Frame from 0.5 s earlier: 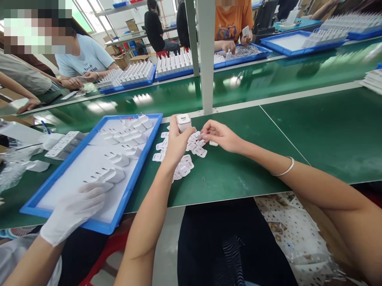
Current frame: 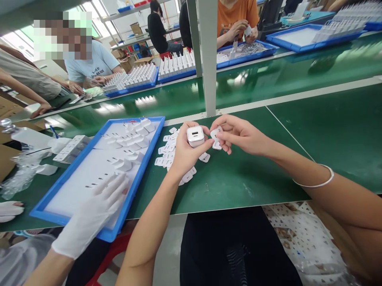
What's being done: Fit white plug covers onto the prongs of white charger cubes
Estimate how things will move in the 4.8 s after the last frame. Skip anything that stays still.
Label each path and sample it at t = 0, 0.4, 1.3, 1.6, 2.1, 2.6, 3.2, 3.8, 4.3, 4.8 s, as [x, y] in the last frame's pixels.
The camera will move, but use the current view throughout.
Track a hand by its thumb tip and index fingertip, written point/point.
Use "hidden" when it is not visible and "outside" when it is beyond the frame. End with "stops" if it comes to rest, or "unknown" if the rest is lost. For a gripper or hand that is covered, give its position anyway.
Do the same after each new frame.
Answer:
white charger cube: [195, 136] [192, 137] [208, 141] [209, 143] [212, 144] [212, 144] [212, 143] [211, 146] [199, 142] [155, 191]
flat white plug cover: [217, 133] [212, 128] [215, 139] [217, 142] [218, 143] [218, 144] [217, 143] [210, 147] [199, 139] [158, 182]
left hand: [218, 142]/[199, 133] [219, 137]/[196, 134] [226, 153]/[210, 137] [227, 156]/[212, 138] [228, 160]/[213, 139] [226, 160]/[216, 140] [227, 157]/[213, 140] [223, 151]/[220, 143] [204, 135]/[201, 143] [163, 186]/[152, 174]
right hand: [216, 134]/[214, 133] [214, 133]/[215, 136] [219, 136]/[228, 145] [219, 138]/[230, 147] [217, 140]/[231, 148] [216, 142]/[233, 148] [215, 143]/[231, 147] [237, 101]/[234, 135] [224, 119]/[232, 130] [225, 123]/[230, 129]

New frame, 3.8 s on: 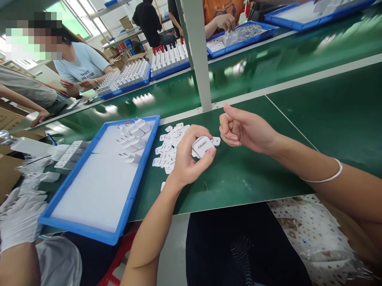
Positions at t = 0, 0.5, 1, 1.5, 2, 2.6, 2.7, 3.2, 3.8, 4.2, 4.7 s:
white charger cube: [201, 148] [190, 142] [149, 199] [105, 231] [104, 230] stops
flat white plug cover: [204, 147] [193, 138] [154, 185] hidden hidden hidden hidden hidden hidden hidden hidden
white charger cube: hidden hidden hidden hidden hidden outside outside [357, 85] [172, 127] [172, 129] [188, 144]
flat white plug cover: hidden hidden hidden hidden hidden hidden hidden hidden hidden [201, 152] [207, 133]
left hand: [217, 150]/[214, 142] [199, 134]/[195, 142] [159, 189]/[148, 178] [109, 215]/[114, 215] unknown
right hand: [229, 95]/[229, 132] [220, 114]/[228, 125] [221, 118]/[226, 124] [219, 122]/[224, 127] [220, 118]/[225, 124] [233, 103]/[238, 105] [255, 92]/[258, 90] [337, 92]/[368, 69] [202, 143]/[201, 142] [201, 156]/[201, 157] [212, 134]/[211, 131]

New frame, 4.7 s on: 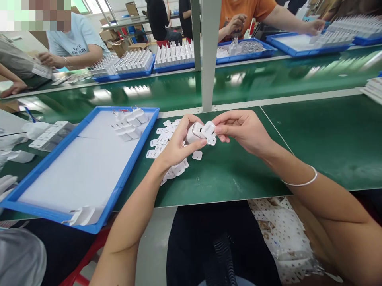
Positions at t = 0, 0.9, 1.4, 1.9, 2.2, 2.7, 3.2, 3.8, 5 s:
white charger cube: [195, 133] [203, 139] [204, 138] [205, 139] [206, 140] [206, 140] [208, 141] stops
flat white plug cover: [208, 130] [210, 138] [211, 139] [212, 139] [213, 141] [212, 141] [213, 143] [213, 143] [205, 147]
left hand: [207, 142]/[202, 129] [217, 155]/[212, 138] [217, 156]/[213, 138] [217, 156]/[213, 138] [217, 157]/[213, 139] [218, 157]/[213, 140] [219, 159]/[214, 142] [220, 160]/[216, 139] [220, 162]/[211, 146]
right hand: [213, 131]/[212, 128] [215, 137]/[213, 132] [215, 138]/[214, 133] [214, 139]/[214, 135] [215, 140]/[217, 137] [214, 140]/[214, 132] [213, 142]/[216, 130] [213, 144]/[219, 132] [214, 122]/[220, 130]

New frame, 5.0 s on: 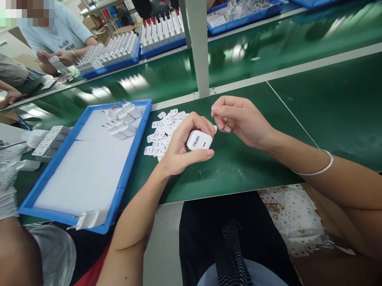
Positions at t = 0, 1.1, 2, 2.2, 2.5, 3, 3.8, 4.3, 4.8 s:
white charger cube: [198, 141] [192, 148] [191, 146] [183, 130] [135, 118] [104, 208] [99, 203] stops
flat white plug cover: [200, 141] [196, 149] [195, 148] [187, 127] [140, 114] hidden hidden hidden hidden
left hand: [219, 158]/[207, 139] [216, 154]/[208, 151] [198, 136]/[204, 141] [183, 123]/[185, 118] [154, 120]/[138, 113] [120, 190]/[114, 192] [189, 129]/[188, 117] [197, 119]/[199, 118] [196, 119]/[199, 113]
right hand: [209, 109]/[217, 117] [202, 120]/[212, 128] [203, 128]/[208, 133] [201, 127]/[209, 134] [197, 136]/[204, 136] [201, 145]/[202, 140] [205, 128]/[204, 124] [284, 68]/[287, 54] unknown

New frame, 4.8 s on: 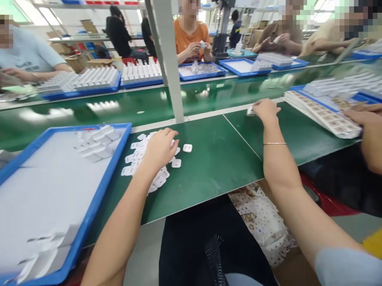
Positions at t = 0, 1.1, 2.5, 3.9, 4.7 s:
white charger cube: hidden hidden [154, 131] [182, 135] [183, 136]
flat white plug cover: hidden hidden [179, 135] [187, 133] [188, 135]
left hand: [176, 140]/[178, 136] [158, 145]/[162, 145] [168, 132]/[162, 130] [191, 144]/[188, 128] [195, 148]/[193, 129]

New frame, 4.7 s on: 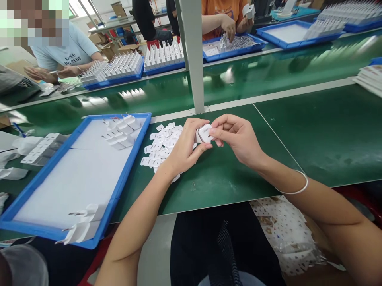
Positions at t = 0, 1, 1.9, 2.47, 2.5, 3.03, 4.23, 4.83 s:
white charger cube: [201, 135] [205, 138] [202, 138] [195, 148] [195, 147] hidden hidden [94, 203]
flat white plug cover: [207, 133] [208, 135] [203, 135] [199, 145] [199, 145] hidden hidden hidden
white charger cube: hidden hidden hidden hidden hidden hidden [375, 117] [323, 98]
left hand: [214, 148]/[213, 125] [216, 149]/[215, 126] [210, 146]/[211, 132] [209, 138]/[206, 148] [208, 137]/[205, 146] [117, 161]/[112, 151] [115, 168]/[109, 181] [194, 137]/[198, 132]
right hand: [207, 131]/[215, 131] [207, 132]/[223, 128] [216, 119]/[214, 130] [215, 116]/[213, 127] [215, 116]/[214, 127] [218, 120]/[219, 128] [277, 93]/[281, 84] [308, 103]/[334, 91]

